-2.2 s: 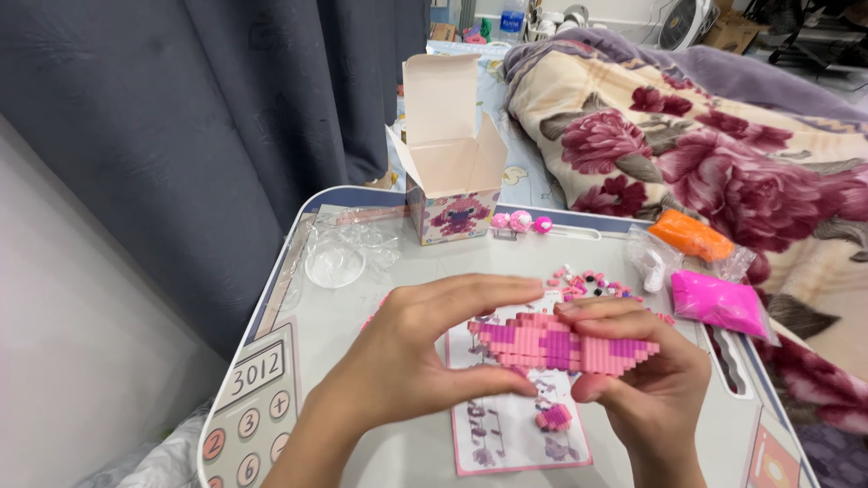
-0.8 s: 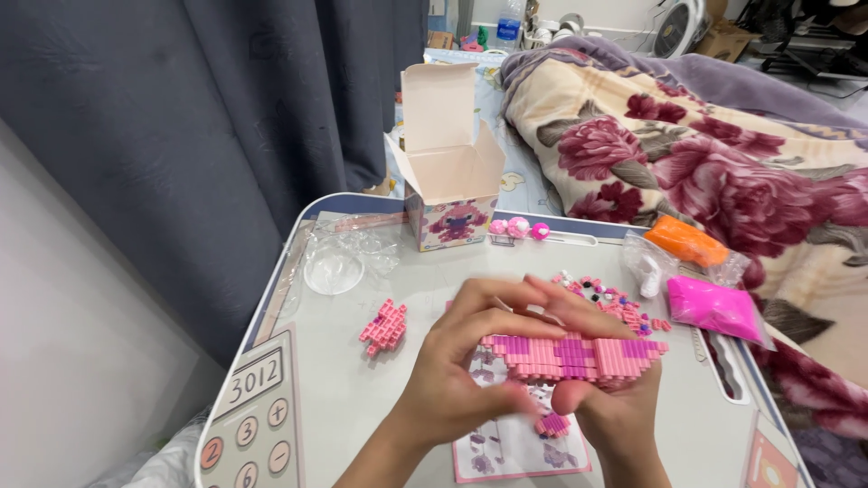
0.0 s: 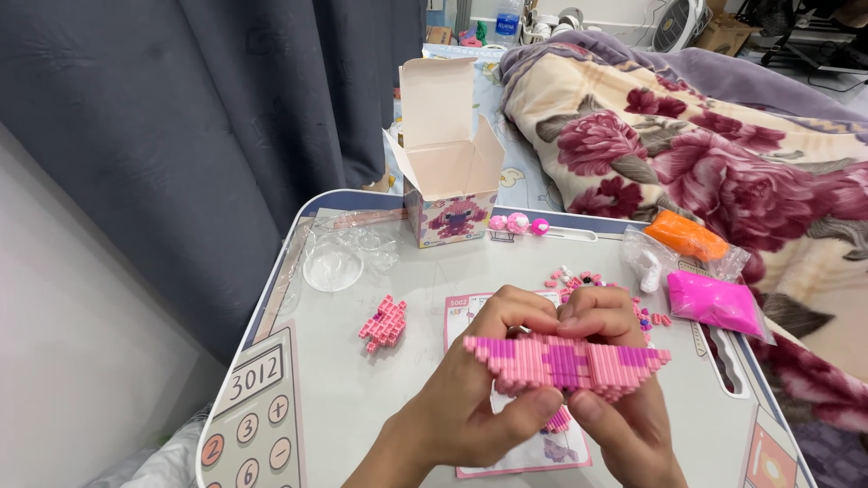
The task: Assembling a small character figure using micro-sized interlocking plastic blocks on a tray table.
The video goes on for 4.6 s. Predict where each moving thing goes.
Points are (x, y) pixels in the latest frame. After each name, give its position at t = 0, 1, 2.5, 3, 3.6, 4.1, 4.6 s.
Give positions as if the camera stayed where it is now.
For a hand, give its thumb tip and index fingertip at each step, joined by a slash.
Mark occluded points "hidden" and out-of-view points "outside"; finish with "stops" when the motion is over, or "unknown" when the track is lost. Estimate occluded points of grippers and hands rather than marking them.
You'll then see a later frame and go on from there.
pink and purple block figure head: (566, 365) (619, 420) (612, 416) (501, 299) (481, 299) (482, 297) (488, 295)
left hand: (554, 391)/(552, 330) (614, 451)/(592, 364) (597, 470)/(570, 368) (495, 317)/(496, 268) (526, 342)/(501, 247) (531, 309)/(515, 293) (540, 325)/(517, 276)
right hand: (577, 390)/(566, 338) (753, 376)/(691, 314) unknown

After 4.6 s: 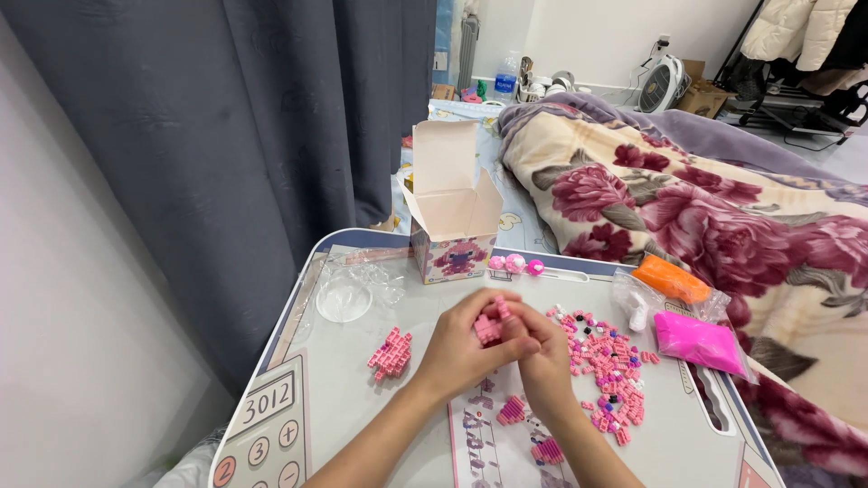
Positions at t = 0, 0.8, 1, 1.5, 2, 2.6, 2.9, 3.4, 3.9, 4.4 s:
pink and purple block figure head: (491, 321) (490, 325) (489, 322) (490, 320) (495, 316) (501, 318) (498, 311) (492, 313) (485, 316) (475, 310)
left hand: (536, 346)/(516, 305) (499, 352)/(495, 300) (492, 349)/(490, 294) (495, 341)/(494, 298) (495, 349)/(487, 278) (489, 339)/(489, 297) (491, 337)/(490, 289) (498, 337)/(490, 297) (496, 335)/(489, 299) (490, 328)/(478, 292)
right hand: (509, 317)/(488, 310) (501, 349)/(502, 306) (508, 336)/(505, 300) (511, 336)/(511, 301) (518, 333)/(523, 294) (525, 339)/(530, 301) (513, 340)/(524, 295) (510, 339)/(516, 304) (506, 339)/(506, 309) (583, 300)/(578, 264)

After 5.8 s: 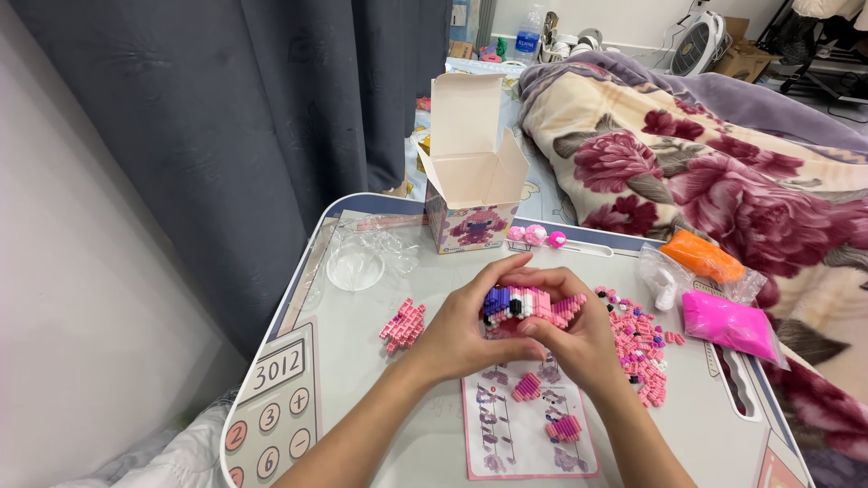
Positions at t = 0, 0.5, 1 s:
left hand: (543, 362)/(528, 255) (543, 341)/(532, 259) (534, 313)/(529, 267)
right hand: (509, 323)/(517, 274) (549, 319)/(523, 281) (540, 309)/(533, 256)

